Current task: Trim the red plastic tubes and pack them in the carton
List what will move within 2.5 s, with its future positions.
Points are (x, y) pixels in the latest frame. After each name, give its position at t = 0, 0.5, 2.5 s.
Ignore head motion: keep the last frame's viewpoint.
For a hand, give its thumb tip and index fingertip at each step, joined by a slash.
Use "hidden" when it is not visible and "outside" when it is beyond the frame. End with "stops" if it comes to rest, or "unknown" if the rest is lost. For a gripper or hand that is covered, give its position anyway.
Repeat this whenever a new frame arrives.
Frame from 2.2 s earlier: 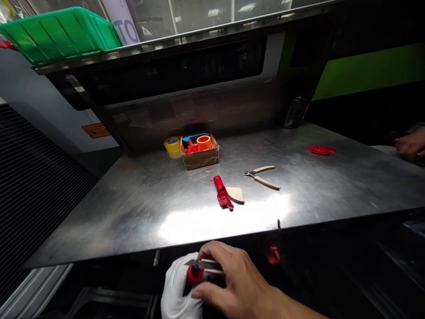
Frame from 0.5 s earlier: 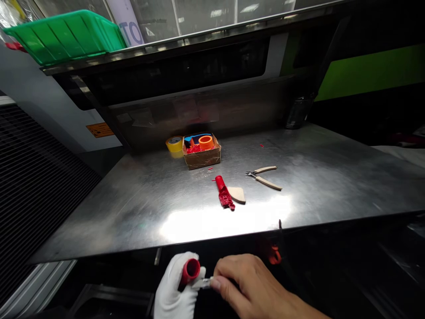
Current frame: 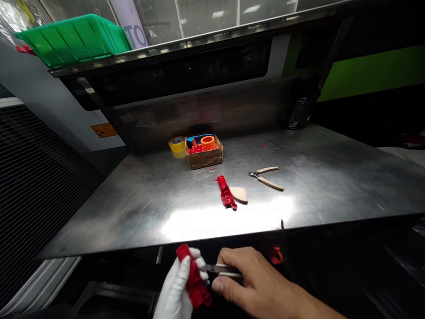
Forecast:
metal utility knife: (224, 271) (231, 253) (209, 293)
beige fan-shaped scraper: (240, 194) (240, 194) (193, 281)
right hand: (217, 287)/(231, 289) (230, 261)/(234, 267) (204, 290)/(204, 291)

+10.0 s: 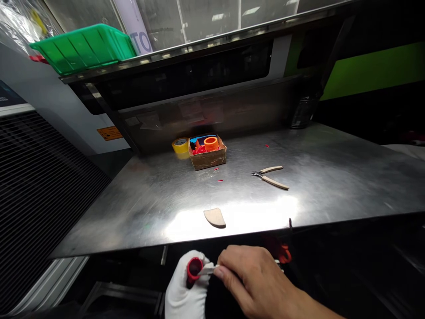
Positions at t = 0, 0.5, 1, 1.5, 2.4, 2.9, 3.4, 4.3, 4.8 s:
red plastic tube: (194, 270) (209, 288) (201, 284) (194, 280) (191, 273) (201, 282) (201, 280) (202, 296) (199, 297)
metal utility knife: (212, 269) (219, 278) (215, 264) (213, 266) (206, 273) (218, 290) (238, 264) (234, 263) (223, 298)
left hand: (213, 265)/(203, 260) (228, 288)/(223, 284) unknown
right hand: (221, 272)/(228, 284) (216, 302)/(201, 287) (222, 261)/(225, 271) (220, 262)/(223, 275) (213, 274)/(221, 289) (229, 290)/(202, 283) (221, 266)/(232, 285) (225, 264)/(233, 274) (214, 317)/(220, 312)

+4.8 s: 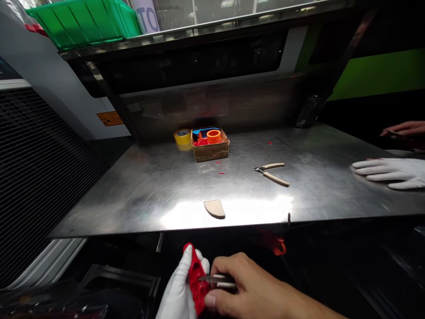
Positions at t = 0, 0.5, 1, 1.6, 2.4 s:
metal utility knife: (221, 282) (217, 256) (218, 256) (213, 258) (222, 206)
right hand: (212, 297)/(217, 294) (218, 256)/(221, 263) (224, 254)/(220, 263) (214, 258)/(225, 267) (220, 211)/(219, 212)

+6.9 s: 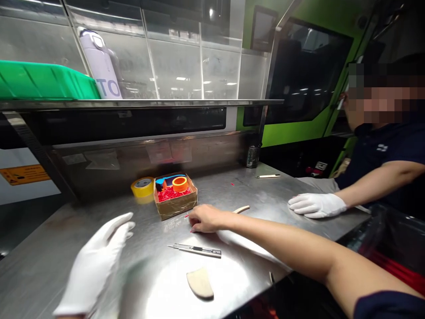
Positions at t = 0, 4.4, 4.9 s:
right hand: (192, 230)/(194, 225) (220, 184)/(221, 182) (199, 180)/(201, 178)

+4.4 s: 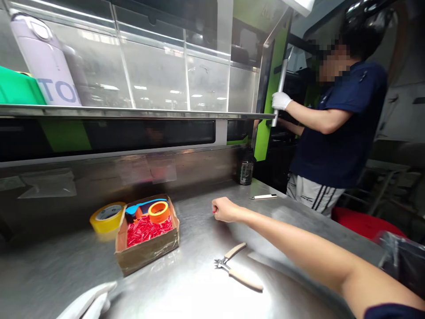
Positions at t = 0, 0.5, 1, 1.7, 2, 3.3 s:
right hand: (209, 214)/(210, 210) (182, 211)/(185, 208) (219, 227)/(221, 221) (207, 222)/(209, 216) (165, 212)/(166, 205) unknown

